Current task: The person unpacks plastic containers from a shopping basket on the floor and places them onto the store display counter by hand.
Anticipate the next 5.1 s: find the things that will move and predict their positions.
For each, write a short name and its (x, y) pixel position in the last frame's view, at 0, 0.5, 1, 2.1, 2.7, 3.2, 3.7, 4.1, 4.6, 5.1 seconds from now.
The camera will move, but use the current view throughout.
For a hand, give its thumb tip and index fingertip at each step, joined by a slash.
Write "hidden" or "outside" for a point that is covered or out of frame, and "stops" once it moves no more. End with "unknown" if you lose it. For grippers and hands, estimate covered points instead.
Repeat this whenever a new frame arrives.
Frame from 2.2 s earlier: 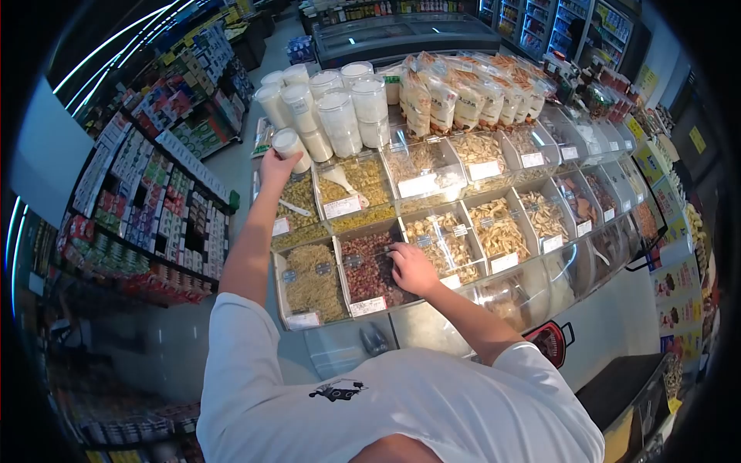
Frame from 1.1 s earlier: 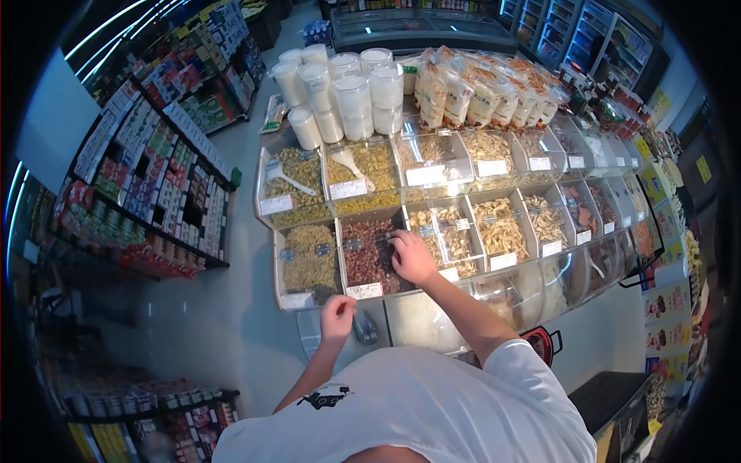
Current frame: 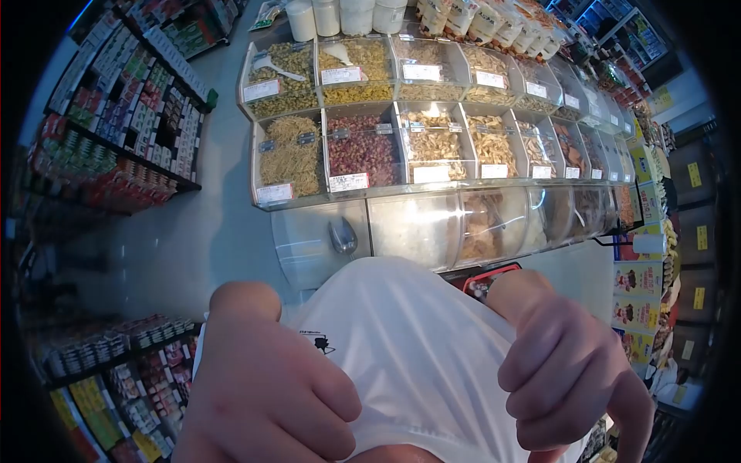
left hand: outside/(264, 453) outside outside (347, 266)/(347, 265) (314, 308)/(314, 309) (326, 294)/(330, 292) (303, 303)/(305, 303) (331, 295)/(333, 291) (391, 340)/(387, 339) (407, 330)/(401, 331)

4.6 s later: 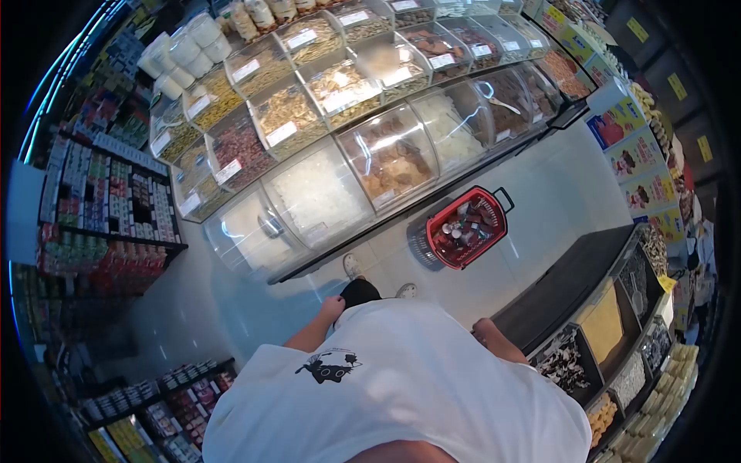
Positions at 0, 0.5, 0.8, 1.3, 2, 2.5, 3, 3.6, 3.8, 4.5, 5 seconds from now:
left hand: (344, 299)/(343, 301) (357, 285)/(355, 289) (381, 266)/(380, 269) (407, 232)/(407, 236) (444, 286)/(436, 293) (458, 294)/(430, 284) (443, 284)/(426, 278) stops
right hand: (474, 327)/(475, 329) (452, 314)/(453, 313) (486, 276)/(485, 279) (496, 270)/(493, 273) (537, 260)/(536, 262) (475, 256)/(472, 257) (474, 218)/(475, 211) (460, 228)/(460, 218) (454, 229)/(459, 221) (453, 224)/(457, 217) (447, 241)/(445, 237)

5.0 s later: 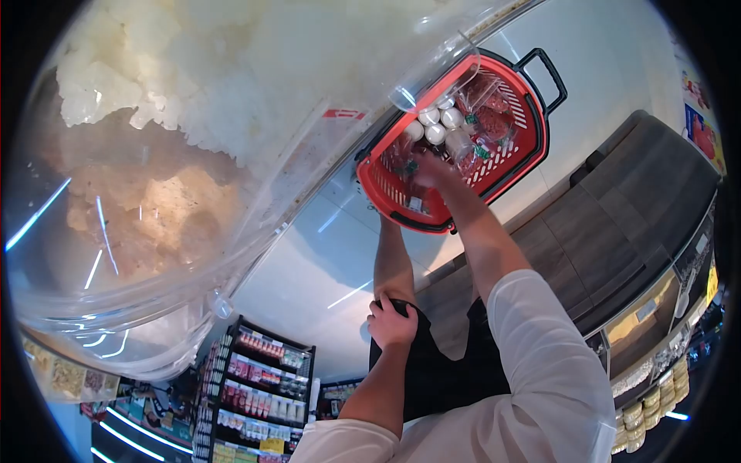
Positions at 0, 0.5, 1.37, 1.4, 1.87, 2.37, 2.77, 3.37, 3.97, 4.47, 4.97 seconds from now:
slim plastic jar of white powder: hidden hidden hidden hidden hidden hidden hidden (438, 163) (511, 346) outside outside
slim plastic jar of white powder: hidden hidden hidden hidden hidden hidden hidden (455, 201) (551, 349) outside outside
left hand: (406, 307)/(381, 294) (407, 309)/(382, 296) (399, 306)/(376, 294) (399, 306)/(376, 293) (402, 308)/(379, 295) (399, 307)/(378, 295) (390, 305)/(371, 289) (394, 305)/(373, 298) (382, 415)/(376, 402) outside outside
right hand: (417, 175)/(413, 157) (434, 135)/(431, 118) (421, 139)/(444, 127) (422, 138)/(446, 130) (409, 138)/(430, 142) (404, 131)/(399, 118) (407, 137)/(408, 127) (441, 166)/(447, 164) (512, 354)/(504, 336) outside outside

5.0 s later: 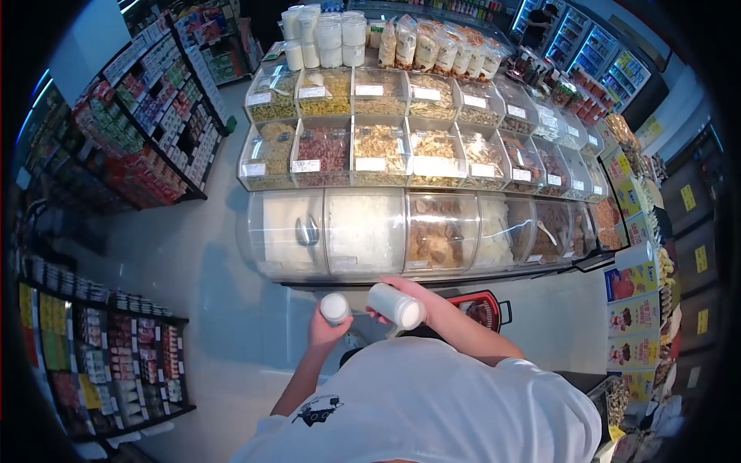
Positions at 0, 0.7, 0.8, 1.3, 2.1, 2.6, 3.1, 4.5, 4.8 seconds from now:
slim plastic jar of white powder: (335, 309) (302, 244) (298, 241) (260, 174) (286, 28) stops
slim plastic jar of white powder: (396, 306) (387, 160) (383, 152) hidden hidden hidden hidden (277, 59) (277, 59)
left hand: (351, 319)/(335, 300) (319, 250)/(298, 237) (315, 246)/(295, 234) (274, 179)/(256, 165) (294, 28)/(282, 24) (296, 48)/(281, 38) (335, 131)/(329, 113) (273, 86)/(268, 76) (286, 177)/(289, 173)
right hand: (382, 279)/(371, 298) (383, 128)/(376, 139) (377, 123)/(374, 133) (378, 110)/(385, 104) (376, 97)/(381, 93) (376, 97)/(381, 93) (323, 103)/(326, 97) (368, 178)/(372, 176) (383, 226)/(387, 226)

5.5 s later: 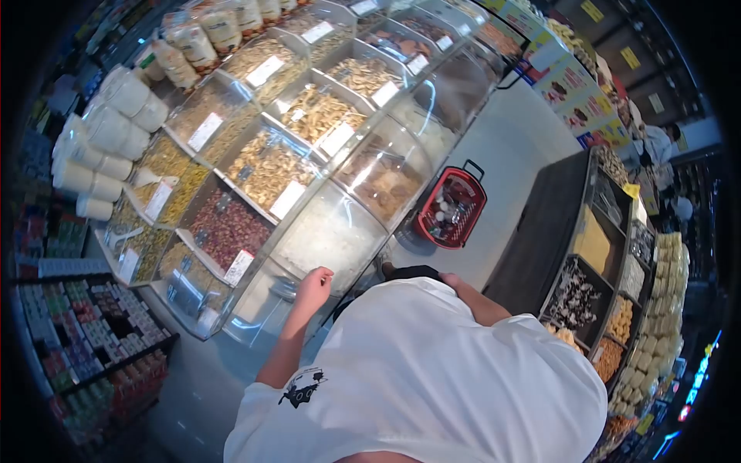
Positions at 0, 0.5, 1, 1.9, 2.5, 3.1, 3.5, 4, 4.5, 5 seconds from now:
wide clear jar of white crystals: hidden hidden hidden hidden hidden hidden hidden hidden (439, 213) (454, 241)
left hand: (329, 278)/(330, 273) (363, 287)/(363, 284) (441, 313)/(437, 311) (438, 325)/(434, 322) (505, 261)/(497, 262) (480, 263)/(458, 267) (467, 258)/(451, 259) (465, 255)/(451, 255) (465, 256)/(452, 256) (445, 235)/(452, 238)
right hand: (436, 273)/(441, 280) (469, 264)/(471, 259) (519, 219)/(517, 220) (518, 254)/(520, 254) (537, 204)/(535, 205) (470, 213)/(467, 211) (448, 214)/(447, 211) (443, 218)/(447, 213) (438, 210)/(443, 213) (456, 217)/(453, 216)

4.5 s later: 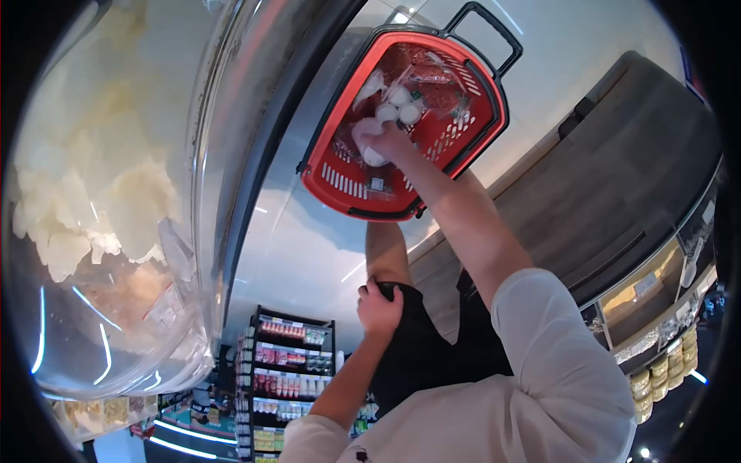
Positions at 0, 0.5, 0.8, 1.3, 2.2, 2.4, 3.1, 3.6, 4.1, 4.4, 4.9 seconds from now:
wide clear jar of white crystals: (370, 141) (377, 253) (383, 319) (379, 309) (380, 309) (387, 307) (380, 275) (408, 430) outside outside outside
pair of slim jars of white and cream powder: (403, 104) (403, 104) (396, 108) (386, 113) (377, 114) (380, 124) (425, 198) (490, 416) outside outside outside
left hand: (394, 289)/(371, 276) (357, 242)/(380, 235) (356, 303)/(397, 291) (351, 296)/(396, 282) (352, 296)/(398, 283) (358, 297)/(403, 285) (355, 279)/(383, 252) (370, 445)/(428, 392) outside outside outside
right hand: (362, 140)/(386, 129) (388, 205)/(388, 187) (407, 118)/(401, 105) (401, 111)/(385, 94) (384, 132)/(383, 101) (386, 144)/(383, 112) (440, 204)/(439, 187) (520, 429)/(504, 387) outside outside outside

